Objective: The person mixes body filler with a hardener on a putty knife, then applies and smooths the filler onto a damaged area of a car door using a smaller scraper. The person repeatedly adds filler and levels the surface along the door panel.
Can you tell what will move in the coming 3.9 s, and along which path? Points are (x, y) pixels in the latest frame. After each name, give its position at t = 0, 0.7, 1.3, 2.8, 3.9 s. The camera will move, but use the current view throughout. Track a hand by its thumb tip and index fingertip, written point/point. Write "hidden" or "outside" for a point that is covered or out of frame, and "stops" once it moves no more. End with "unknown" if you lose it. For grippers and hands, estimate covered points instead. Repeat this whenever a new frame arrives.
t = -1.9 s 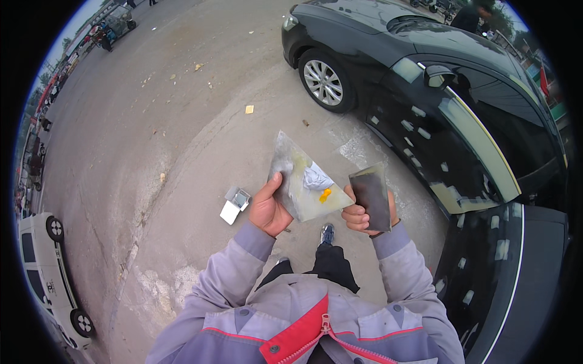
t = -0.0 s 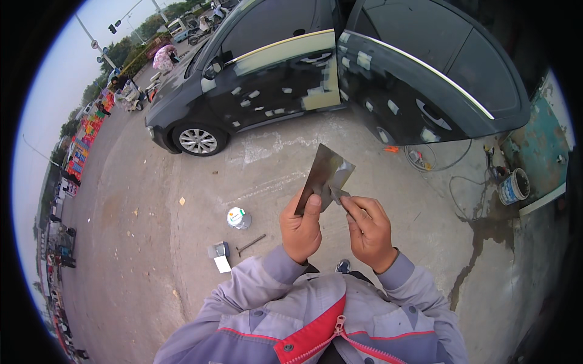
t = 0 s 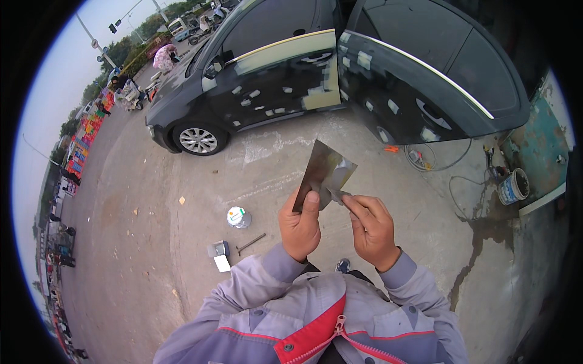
large metal putty knife: (322, 175) (242, 273) (248, 320) (302, 250) (395, 189)
small metal scraper: (338, 197) (284, 296) (279, 342) (331, 261) (446, 202)
left hand: (312, 195)/(319, 180) (231, 286)/(231, 266) (239, 333)/(245, 318) (292, 278)/(289, 251) (380, 189)/(381, 167)
right hand: (355, 215)/(347, 197) (288, 303)/(274, 291) (295, 353)/(280, 352) (345, 277)/(327, 270) (453, 215)/(444, 200)

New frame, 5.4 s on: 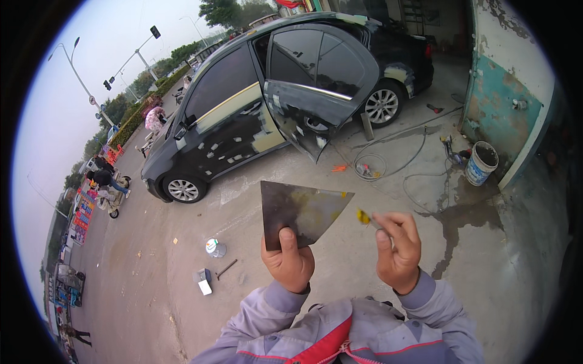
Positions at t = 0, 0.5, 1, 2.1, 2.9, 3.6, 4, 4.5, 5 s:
large metal putty knife: (300, 212) (354, 177) (376, 174) (385, 174) (412, 197) (388, 179) (385, 178) (383, 175) (407, 182)
small metal scraper: (370, 220) (417, 191) (402, 197) (434, 211) (470, 186) (412, 203) (415, 207) (457, 187) (471, 198)
left hand: (285, 232)/(281, 207) (341, 193)/(333, 166) (362, 192)/(361, 168) (367, 171)/(369, 157) (401, 203)/(403, 192) (375, 195)/(372, 168) unknown
right hand: (380, 233)/(375, 215) (413, 207)/(413, 185) (407, 217)/(403, 193) (443, 210)/(437, 196) (491, 188)/(485, 172) (418, 219)/(415, 197) (422, 222)/(419, 199) (454, 201)/(455, 181) (478, 207)/(473, 188)

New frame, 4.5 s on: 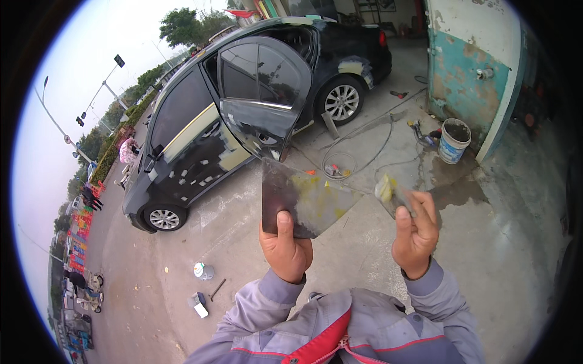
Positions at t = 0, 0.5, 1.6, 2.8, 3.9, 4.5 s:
large metal putty knife: (303, 198) (341, 195) (447, 141) (546, 130) hidden hidden
small metal scraper: (394, 196) (417, 203) (480, 179) (554, 143) hidden hidden
left hand: (282, 216)/(279, 190) (319, 193)/(334, 179) (434, 129)/(445, 129) (544, 137)/(546, 130) unknown
right hand: (392, 212)/(389, 190) (427, 212)/(420, 190) (490, 174)/(485, 172) (552, 155)/(556, 142) unknown

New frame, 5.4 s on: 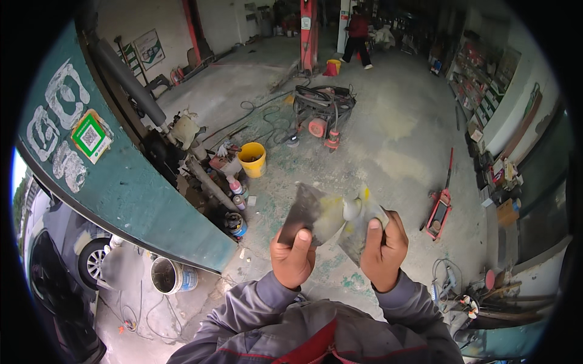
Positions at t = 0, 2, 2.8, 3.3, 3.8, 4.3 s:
large metal putty knife: (312, 215) (258, 136) (178, 243) (139, 320) outside outside
small metal scraper: (362, 225) (305, 132) (217, 213) (154, 297) (125, 344) outside
left hand: (303, 235)/(306, 212) (260, 154)/(239, 139) (196, 265)/(171, 255) (155, 339)/(142, 328) outside outside
right hand: (377, 221)/(375, 209) (310, 138)/(301, 130) (244, 216)/(221, 210) (175, 301)/(150, 300) (134, 344)/(124, 344) (126, 356)/outside

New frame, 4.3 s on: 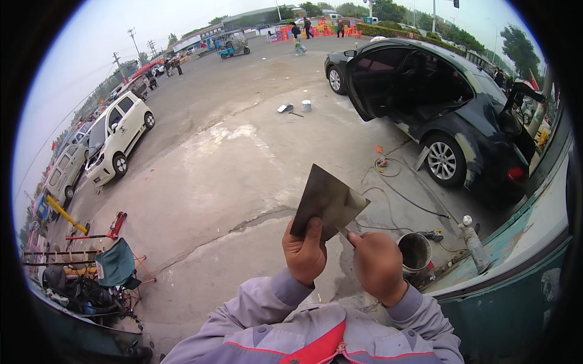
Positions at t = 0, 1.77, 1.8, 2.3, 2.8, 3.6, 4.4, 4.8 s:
large metal putty knife: (326, 202) (296, 110) (297, 109) (329, 95) (350, 92) (377, 91) (399, 84) (407, 81)
small metal scraper: (347, 234) (307, 123) (309, 122) (341, 97) (370, 91) (393, 91) (413, 89) (412, 90)
left hand: (315, 224)/(316, 205) (293, 118)/(292, 111) (293, 116)/(291, 109) (325, 100)/(325, 95) (344, 89)/(347, 88) (374, 93)/(378, 90) (394, 80)/(397, 81) (403, 83)/(405, 78)
right hand: (363, 248)/(353, 232) (315, 133)/(311, 120) (316, 131)/(312, 119) (343, 106)/(342, 96) (372, 94)/(372, 92) (399, 90)/(400, 90) (413, 91)/(414, 88) (413, 96)/(413, 89)

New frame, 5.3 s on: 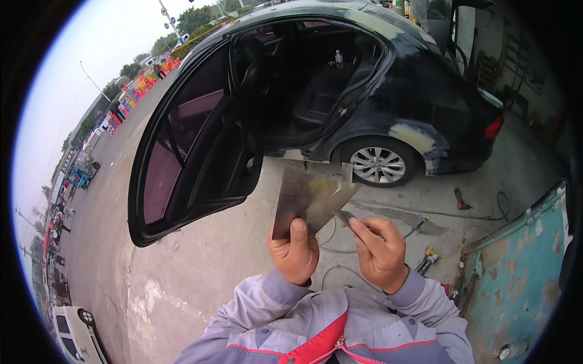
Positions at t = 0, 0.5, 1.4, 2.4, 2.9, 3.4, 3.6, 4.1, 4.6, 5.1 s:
large metal putty knife: (308, 199) (301, 191) (328, 196) (314, 183) (319, 197) (349, 226) (342, 222) (303, 198) (317, 209) (310, 208)
small metal scraper: (344, 217) (399, 188) (361, 191) (375, 204) (402, 188) (371, 232) (388, 202) (367, 208) (346, 214) (334, 226)
left hand: (299, 229)/(292, 200) (285, 204)/(286, 183) (319, 218)/(318, 197) (298, 195)/(300, 171) (304, 201)/(306, 184) (329, 214)/(351, 211) (319, 213)/(339, 209) (295, 214)/(294, 192) (307, 232)/(301, 207) (302, 231)/(298, 208)
right hand: (359, 238)/(352, 220) (404, 206)/(402, 186) (367, 223)/(368, 200) (389, 190)/(381, 191) (428, 188)/(420, 169) (372, 204)/(357, 206) (407, 201)/(398, 194) (374, 219)/(373, 204) (356, 235)/(347, 217) (352, 245)/(339, 229)

